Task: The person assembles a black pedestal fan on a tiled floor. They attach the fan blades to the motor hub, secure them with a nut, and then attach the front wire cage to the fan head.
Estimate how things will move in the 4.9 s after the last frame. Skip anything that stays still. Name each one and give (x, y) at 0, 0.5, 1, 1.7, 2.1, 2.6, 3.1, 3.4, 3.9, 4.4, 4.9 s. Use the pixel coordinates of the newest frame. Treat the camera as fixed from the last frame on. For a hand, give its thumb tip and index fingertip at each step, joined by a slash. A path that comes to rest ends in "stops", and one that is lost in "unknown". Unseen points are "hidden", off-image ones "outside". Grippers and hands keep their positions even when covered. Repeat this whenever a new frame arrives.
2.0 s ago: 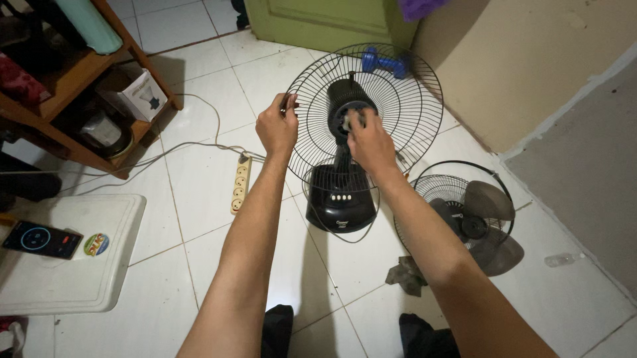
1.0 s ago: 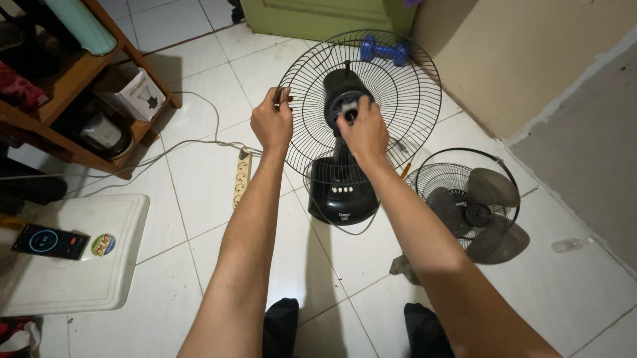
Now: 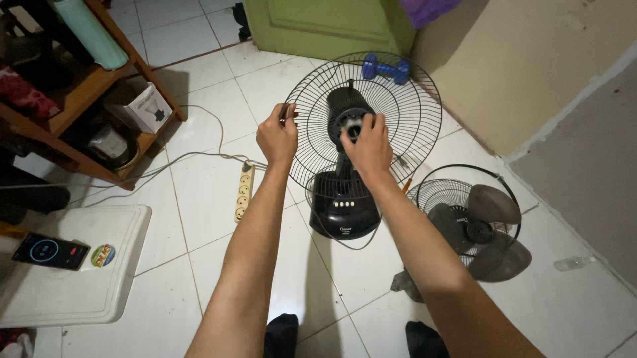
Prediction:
right hand: (343, 134)/(367, 120) (341, 138)/(359, 121) (343, 135)/(366, 121) (352, 144)/(351, 124) (348, 145)/(360, 125) (344, 144)/(360, 126) (341, 142)/(363, 127) (340, 140)/(362, 125) (345, 147)/(364, 128) (343, 148)/(365, 129) (350, 146)/(362, 128)

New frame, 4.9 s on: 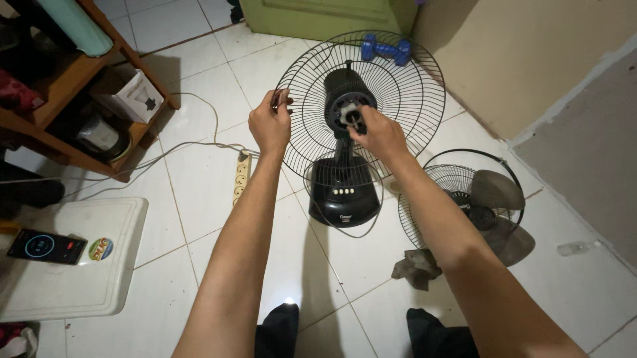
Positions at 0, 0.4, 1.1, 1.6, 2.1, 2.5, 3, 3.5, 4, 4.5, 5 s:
black fan body with rear wire guard: (344, 131) (347, 129) (348, 133) (353, 145) stops
grey plastic guard lock nut: (351, 115) (352, 112) (363, 123) stops
translucent three-blade fan propeller: (483, 217) (483, 217) (483, 217) (483, 217) (483, 217) (483, 217) (483, 217) (483, 217) (479, 224) (521, 183) (489, 139)
left hand: (286, 91)/(286, 96) (286, 92)/(287, 95) (287, 90)/(284, 97) (297, 88)/(292, 79) (379, 126)/(369, 130) (414, 158)/(423, 133) (466, 197)/(483, 174) (440, 218)/(444, 191) (441, 214)/(419, 192) (461, 165)/(457, 162) (414, 123)/(410, 117)
right hand: (349, 131)/(361, 110) (349, 128)/(357, 113) (384, 135)/(399, 113) (447, 130)/(458, 118) (485, 131)/(488, 130) (512, 165)/(523, 150) (541, 219)/(554, 199) (513, 240)/(532, 215) (516, 241)/(509, 228) (559, 199)/(558, 188) (537, 155)/(534, 142)

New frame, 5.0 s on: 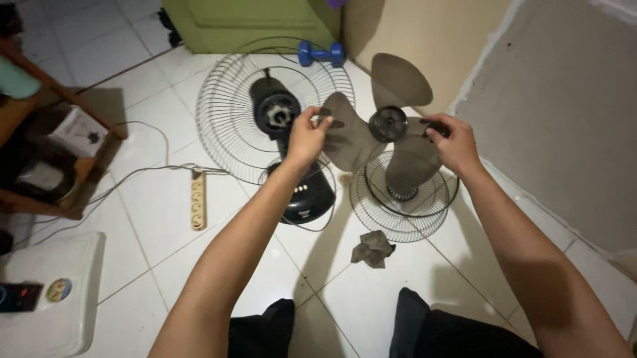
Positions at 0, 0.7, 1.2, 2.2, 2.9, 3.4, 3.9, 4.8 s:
black fan body with rear wire guard: (283, 135) (283, 135) (283, 135) (283, 145) (283, 146) (282, 153) (291, 157) (291, 159)
translucent three-blade fan propeller: (388, 124) (285, 116) (282, 122) (329, 125) (370, 122) (362, 135) (363, 135) (346, 142)
left hand: (330, 121)/(327, 117) (225, 123)/(223, 117) (228, 116)/(228, 106) (206, 111)/(225, 112) (243, 128)/(238, 125) (258, 145)/(250, 138) (266, 142)/(267, 154) (293, 93)/(282, 72)
right hand: (428, 131)/(424, 122) (330, 114)/(327, 103) (312, 130)/(330, 97) (327, 143)/(345, 106) (373, 129)/(376, 113) (366, 131)/(360, 128) (369, 130)/(361, 130) (356, 136)/(344, 135)

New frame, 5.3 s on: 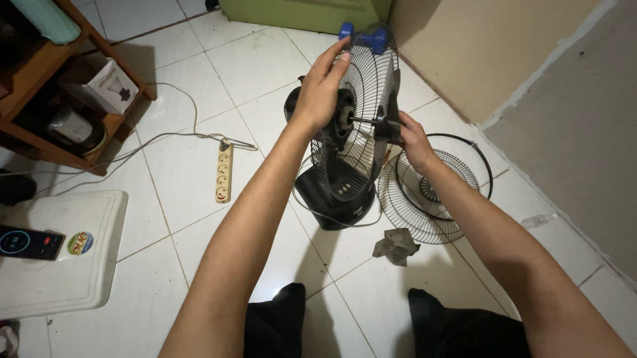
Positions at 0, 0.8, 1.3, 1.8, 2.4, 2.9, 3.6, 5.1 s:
translucent three-blade fan propeller: (387, 124) (382, 121) (380, 122) (378, 120) stops
left hand: (347, 57)/(346, 38) (339, 60)/(346, 39) (340, 60)/(346, 40) (341, 60)/(346, 41) (338, 61)/(340, 38) (340, 67)/(337, 43) (323, 69)/(327, 49) (322, 105)/(285, 88)
right hand: (393, 123)/(383, 113) (391, 116)/(385, 114) (389, 119)/(384, 113) (383, 118)/(381, 107) stops

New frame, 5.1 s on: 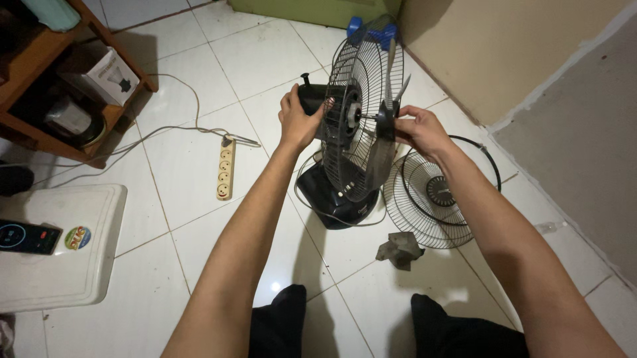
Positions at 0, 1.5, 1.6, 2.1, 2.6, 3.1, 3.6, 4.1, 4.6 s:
right hand: (393, 121)/(392, 119) (386, 133)/(392, 95) (385, 136)/(392, 96) (386, 133)/(393, 95) (386, 135)/(393, 97) (385, 135)/(394, 97) (387, 139)/(394, 101) (406, 78)/(396, 74) (396, 81)/(387, 72)

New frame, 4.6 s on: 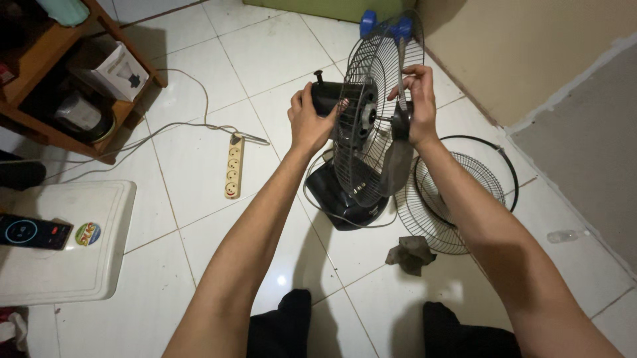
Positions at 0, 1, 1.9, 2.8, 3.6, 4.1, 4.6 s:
translucent three-blade fan propeller: (401, 120) (391, 119) (389, 115) (397, 110) (395, 112) (394, 111) (392, 118)
left hand: (345, 105)/(307, 83) (347, 108)/(307, 85) (345, 105)/(305, 83) (351, 111)/(300, 95) (345, 114)/(304, 97) (342, 113)/(304, 96) (340, 111)/(309, 89)
right hand: (416, 81)/(406, 71) (407, 80)/(401, 72) (390, 127)/(392, 96) (400, 118)/(401, 92) (403, 116)/(401, 94) (399, 118)/(399, 93) (394, 138)/(404, 86)

